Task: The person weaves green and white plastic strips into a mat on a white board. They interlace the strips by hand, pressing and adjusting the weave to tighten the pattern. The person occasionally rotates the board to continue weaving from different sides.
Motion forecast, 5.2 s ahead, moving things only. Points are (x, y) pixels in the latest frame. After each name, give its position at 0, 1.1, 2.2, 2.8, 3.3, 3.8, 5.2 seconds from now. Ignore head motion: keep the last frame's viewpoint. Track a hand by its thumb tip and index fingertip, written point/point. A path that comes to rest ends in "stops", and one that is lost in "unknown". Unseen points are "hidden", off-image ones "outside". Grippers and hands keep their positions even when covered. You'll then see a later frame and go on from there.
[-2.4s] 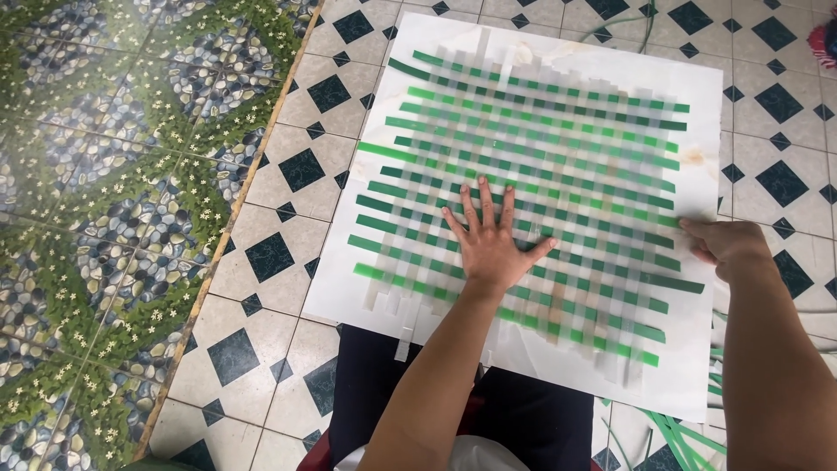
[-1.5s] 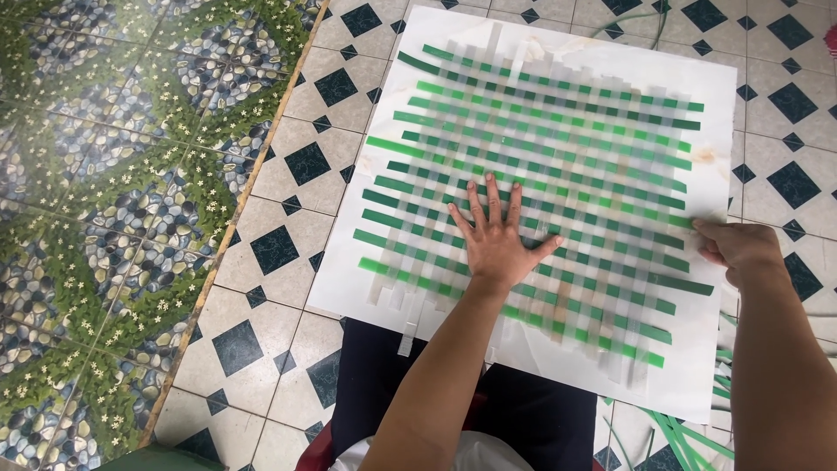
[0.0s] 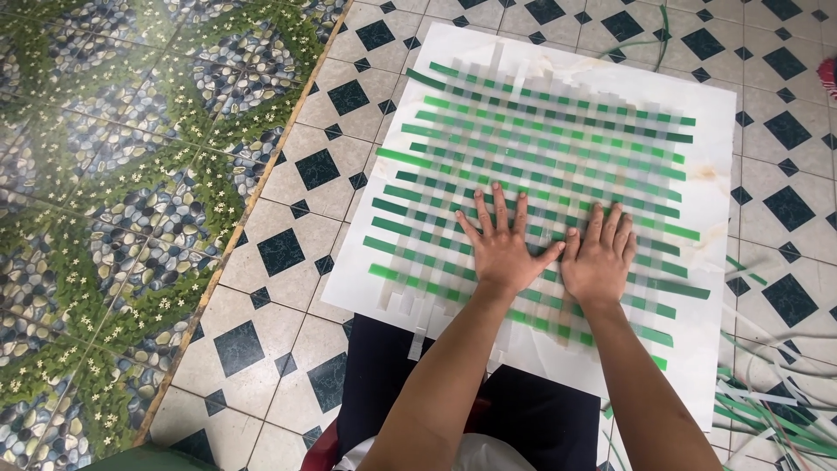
left hand: (562, 245)/(522, 196) (562, 157)/(548, 107) (561, 154)/(544, 109) (562, 154)/(545, 112) (554, 160)/(522, 106) (546, 141)/(515, 84) (545, 136)/(513, 94)
right hand: (571, 230)/(599, 207) (689, 137)/(688, 149) (684, 140)/(693, 152) (585, 105)/(601, 85) (560, 117)/(578, 98) (562, 121)/(581, 92) (564, 126)/(594, 104)

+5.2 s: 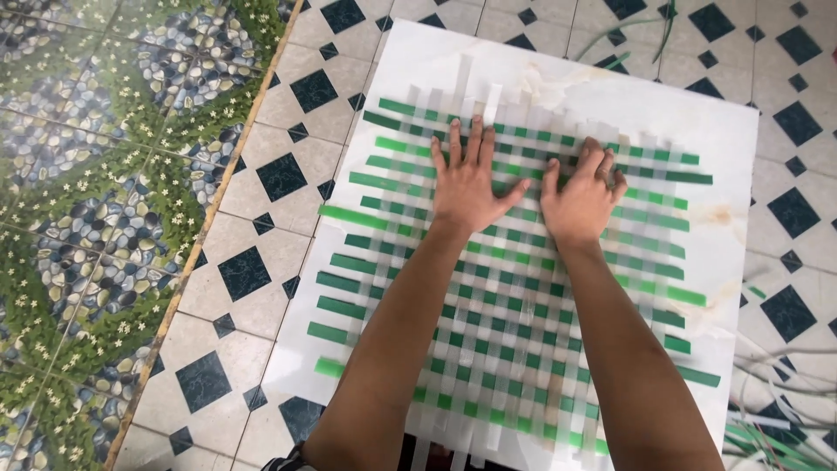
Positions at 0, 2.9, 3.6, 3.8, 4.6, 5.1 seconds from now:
left hand: (530, 184)/(492, 129) outside (430, 435)/(404, 376) (429, 432)/(408, 375) (501, 411)/(503, 410) (506, 427)/(506, 419)
right hand: (553, 165)/(590, 140) outside (517, 468)/(530, 423) (509, 461)/(521, 421) (515, 436)/(519, 408) (522, 434)/(522, 409)

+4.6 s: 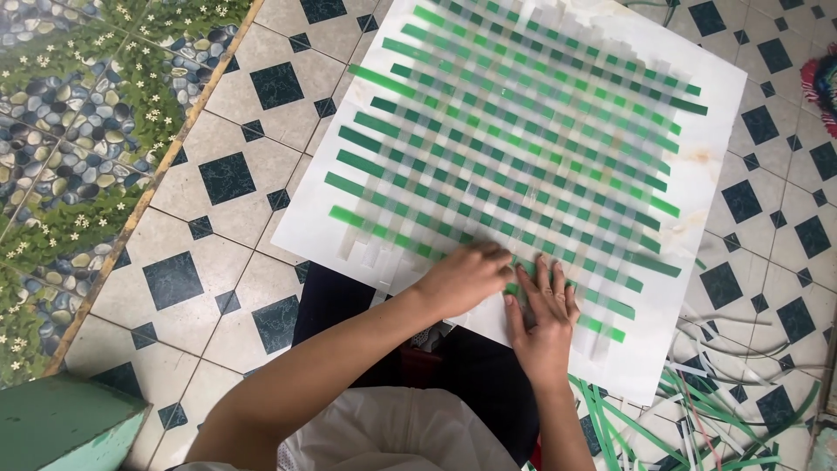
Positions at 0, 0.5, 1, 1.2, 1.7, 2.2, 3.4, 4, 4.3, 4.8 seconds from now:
left hand: (497, 279)/(499, 277) (505, 283)/(504, 279) (509, 293)/(515, 281) (506, 292)/(511, 285) (497, 288)/(496, 295) (503, 286)/(506, 292) (479, 285)/(499, 291) (501, 288)/(500, 288) (496, 291)/(506, 292) (511, 424)/(517, 416)
right hand: (509, 297)/(516, 272) (513, 300)/(518, 274) (512, 301)/(517, 277) (512, 301)/(518, 275) (513, 301)/(518, 274) (513, 302)/(518, 276) (521, 303)/(522, 274) (531, 309)/(525, 271) (548, 321)/(544, 283) (626, 386)/(620, 366)

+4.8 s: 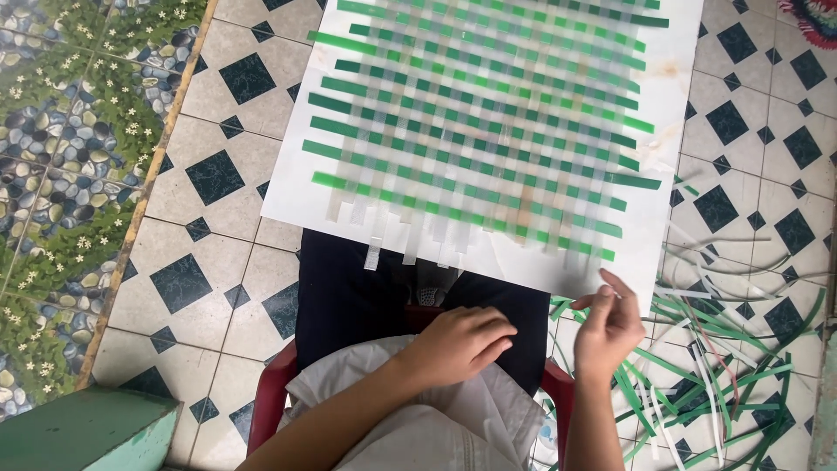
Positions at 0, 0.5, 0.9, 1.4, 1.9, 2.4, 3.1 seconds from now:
left hand: (506, 340)/(512, 332) (494, 350)/(495, 340) (491, 346)/(494, 338) (490, 345)/(491, 339) (488, 344)/(492, 339) (488, 345)/(489, 339) (401, 235)/(408, 223)
right hand: (609, 287)/(602, 272) (582, 281)/(584, 284) (566, 277)/(574, 280) (574, 279)/(574, 282) (575, 281)/(573, 282) (575, 282)/(571, 282) (580, 267)/(577, 270)

